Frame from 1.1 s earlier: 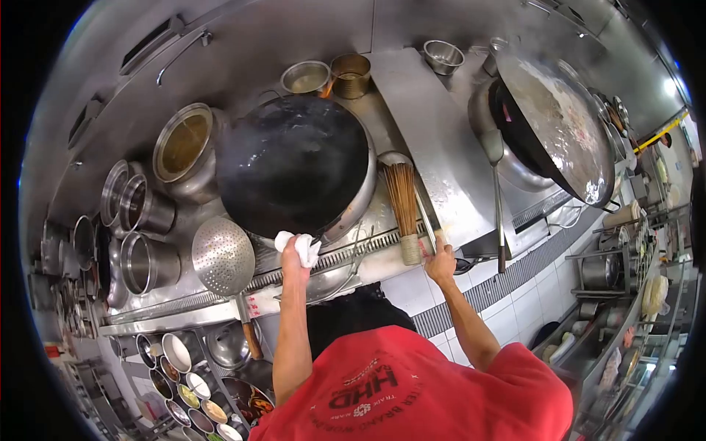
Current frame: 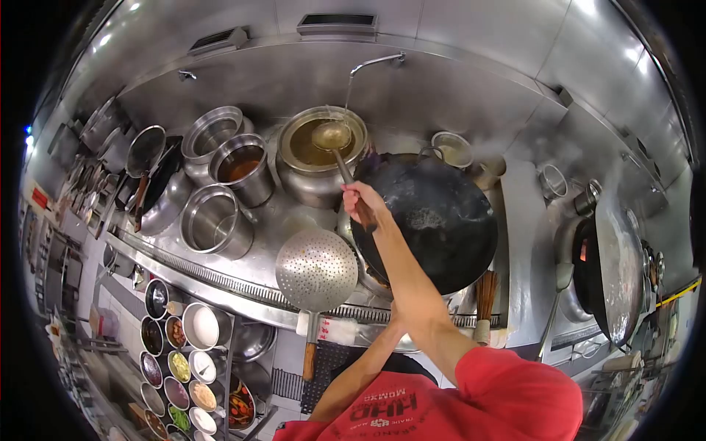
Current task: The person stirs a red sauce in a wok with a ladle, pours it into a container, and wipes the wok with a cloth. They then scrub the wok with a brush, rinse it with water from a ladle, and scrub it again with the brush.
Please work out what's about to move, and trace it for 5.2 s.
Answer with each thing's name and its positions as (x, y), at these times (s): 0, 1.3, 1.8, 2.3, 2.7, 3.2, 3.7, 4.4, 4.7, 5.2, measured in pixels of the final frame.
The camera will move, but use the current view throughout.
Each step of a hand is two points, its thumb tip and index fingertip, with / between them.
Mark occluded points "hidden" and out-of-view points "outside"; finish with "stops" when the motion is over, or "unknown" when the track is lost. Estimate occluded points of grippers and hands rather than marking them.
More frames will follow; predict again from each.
black wok: (428, 224) (454, 239) (437, 233) (420, 227) (415, 222) (419, 223) (419, 224) (430, 227) (430, 228) (436, 230)
white cloth: hidden (433, 308) (422, 302) (412, 299) (412, 298) (413, 299) (412, 299) (417, 301) stops
long metal ladle: (344, 171) (503, 301) stops
bamboo wok brush: (484, 306) (484, 306) (505, 309) (394, 238) (417, 239) (390, 231) (451, 240) (390, 222) (426, 233) (474, 235)
left hand: (426, 281)/(423, 274) (447, 280)/(448, 284) (429, 278)/(434, 280) (419, 282)/(416, 277) (418, 281)/(415, 278) (419, 285)/(416, 282) (419, 286)/(418, 281) (424, 285)/(425, 284) (424, 287)/(426, 285) (428, 285)/(434, 287)
right hand: (342, 176)/(338, 178) (501, 330)/(513, 315) (503, 328)/(513, 306) (400, 249)/(404, 232) (419, 253)/(422, 231) (402, 254)/(408, 234) (456, 264)/(450, 242) (405, 244)/(408, 222) (442, 256)/(437, 235) (481, 260)/(476, 241)

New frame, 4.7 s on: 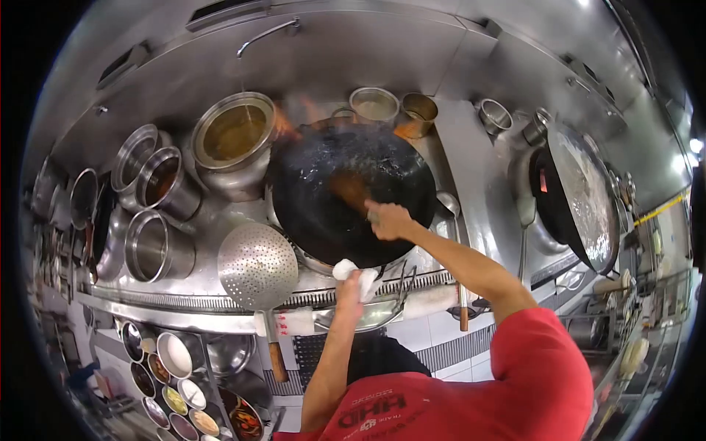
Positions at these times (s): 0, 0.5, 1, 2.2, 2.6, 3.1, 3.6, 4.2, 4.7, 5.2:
black wok: (352, 194) (350, 193) (353, 199) (358, 177) (363, 198) (357, 192) stops
white cloth: (356, 277) (360, 279) (360, 291) (341, 283) (369, 295) (373, 282) (367, 285) (295, 340) (293, 328) (308, 334)
long metal ladle: (459, 251) (459, 251) (459, 251) (459, 251) (459, 251) (459, 254) (463, 253) (458, 258) (453, 265) (469, 262)
bamboo wok brush: (359, 198) (413, 189) (446, 198) (435, 241) (470, 259) (442, 262) stops
left hand: (361, 260)/(364, 258) (364, 257)/(372, 258) (369, 263)/(375, 264) (357, 268)/(345, 260) (374, 271)/(375, 271) (378, 253)/(382, 254) (369, 255)/(372, 261) (299, 318)/(292, 312) (307, 321)/(270, 301) (304, 322)/(286, 306)
right hand: (376, 221)/(366, 199) (421, 215)/(411, 196) (465, 237)/(464, 210) (448, 287)/(461, 261) (473, 281)/(482, 261) (465, 288)/(470, 274) (463, 285)/(471, 270) (463, 283)/(465, 274) (447, 309)/(454, 298) (441, 295)/(460, 272)

